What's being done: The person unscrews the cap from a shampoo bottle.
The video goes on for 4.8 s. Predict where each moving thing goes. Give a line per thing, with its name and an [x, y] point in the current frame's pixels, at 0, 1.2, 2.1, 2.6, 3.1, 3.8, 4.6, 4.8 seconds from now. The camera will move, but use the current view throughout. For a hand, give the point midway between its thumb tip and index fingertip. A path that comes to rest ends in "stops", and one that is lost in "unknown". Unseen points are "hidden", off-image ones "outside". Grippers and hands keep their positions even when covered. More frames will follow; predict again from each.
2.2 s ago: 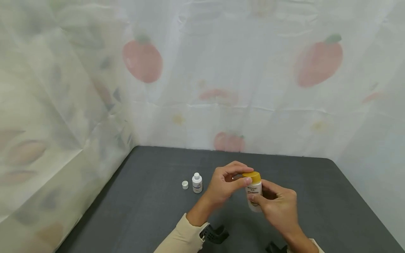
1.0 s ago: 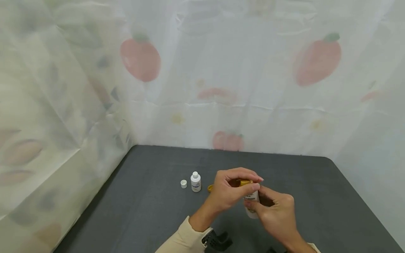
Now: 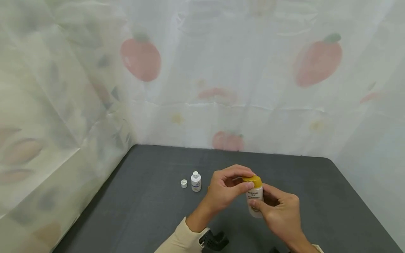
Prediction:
left hand: [249, 182] [255, 186] [256, 186] [251, 186] stops

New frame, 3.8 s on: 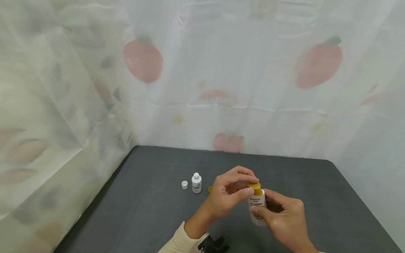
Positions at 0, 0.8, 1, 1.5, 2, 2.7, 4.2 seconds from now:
golden oval bottle cap: [254, 188] [252, 189] [252, 189] [253, 186] [250, 187] [251, 190] [251, 179]
left hand: [251, 186] [252, 188] [251, 188] [251, 185] [255, 188] [251, 191] [248, 177]

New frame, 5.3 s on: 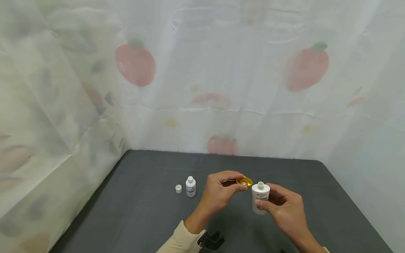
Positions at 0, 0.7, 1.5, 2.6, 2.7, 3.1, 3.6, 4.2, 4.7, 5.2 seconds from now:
white shampoo bottle: [260, 199] [263, 194] [262, 191] [261, 190] [261, 190] [261, 191] stops
golden oval bottle cap: [245, 182] [246, 185] [244, 188] [244, 191] [244, 190] [244, 191] [244, 194] [244, 195] stops
left hand: [242, 184] [244, 186] [243, 189] [242, 191] [242, 191] [242, 193] [242, 195] [242, 197] stops
right hand: [253, 195] [257, 190] [256, 187] [256, 186] [256, 186] [256, 187] stops

